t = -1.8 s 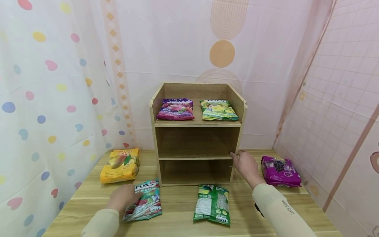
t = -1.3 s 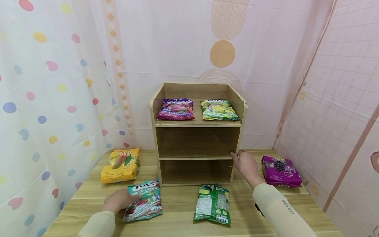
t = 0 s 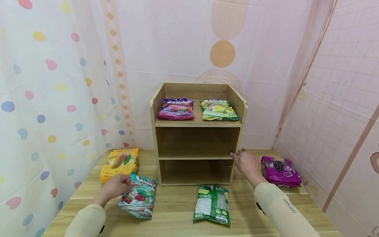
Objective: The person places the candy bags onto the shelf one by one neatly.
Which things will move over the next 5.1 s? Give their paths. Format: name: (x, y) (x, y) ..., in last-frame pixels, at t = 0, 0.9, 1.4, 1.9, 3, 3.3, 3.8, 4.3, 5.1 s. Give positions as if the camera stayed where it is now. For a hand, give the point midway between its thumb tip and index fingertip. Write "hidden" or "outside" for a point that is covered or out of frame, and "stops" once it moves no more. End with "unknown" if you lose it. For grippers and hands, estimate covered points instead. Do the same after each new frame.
teal Fox's candy bag: (139, 196) (161, 184) (177, 154) (177, 154) (178, 146) stops
left hand: (123, 188) (143, 177) (159, 155) (163, 153) (174, 165) (174, 167) (174, 166) (159, 157) (150, 146)

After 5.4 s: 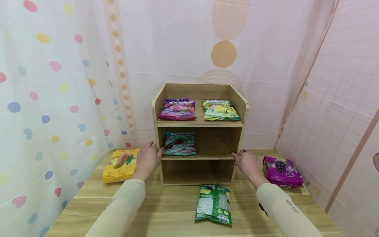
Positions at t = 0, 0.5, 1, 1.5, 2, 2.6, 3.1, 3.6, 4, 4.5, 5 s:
green Fox's candy bag: (214, 205) (214, 205) (214, 205) (213, 202) (209, 199) (211, 208) (211, 207) (206, 201) (203, 189) (216, 155) (213, 153)
right hand: (226, 157) (227, 156) (215, 190) (207, 213) (206, 184) (212, 186) (214, 208) (207, 194) (206, 183) (218, 155) (214, 152)

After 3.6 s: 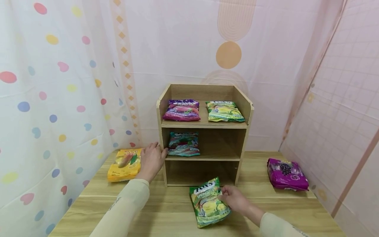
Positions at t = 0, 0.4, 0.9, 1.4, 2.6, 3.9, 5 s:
green Fox's candy bag: (210, 202) (207, 190) (219, 156) (217, 154) (220, 146) stops
purple grape candy bag: (287, 174) (287, 174) (287, 174) (287, 174) (287, 174) (286, 175) (267, 180)
right hand: (210, 195) (209, 184) (222, 156) (217, 153) (205, 167) (258, 181) (267, 183)

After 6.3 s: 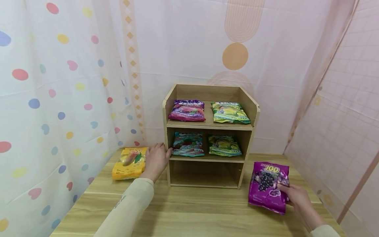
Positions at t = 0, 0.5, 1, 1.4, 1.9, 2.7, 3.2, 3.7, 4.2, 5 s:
purple grape candy bag: (269, 187) (265, 192) (252, 197) (226, 201) (222, 186) (221, 185) (221, 177) (222, 178) (222, 174) (222, 172)
right hand: (269, 184) (264, 191) (251, 196) (226, 193) (226, 182) (212, 197) (213, 184) (211, 199) (210, 192) (213, 193)

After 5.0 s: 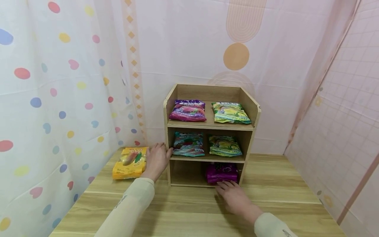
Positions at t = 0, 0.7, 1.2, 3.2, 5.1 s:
yellow mango candy bag: (131, 163) (131, 163) (131, 163) (141, 178) hidden
left hand: (161, 148) (161, 148) (161, 147) (122, 176) unknown
right hand: (213, 193) (240, 158) (238, 149) stops

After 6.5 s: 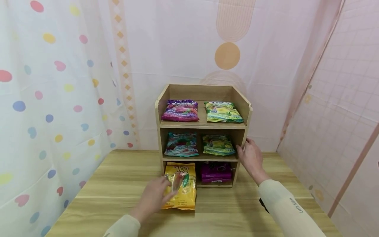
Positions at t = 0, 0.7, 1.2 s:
yellow mango candy bag: (180, 186) (181, 178) (182, 177)
left hand: (166, 190) (175, 187) (176, 195)

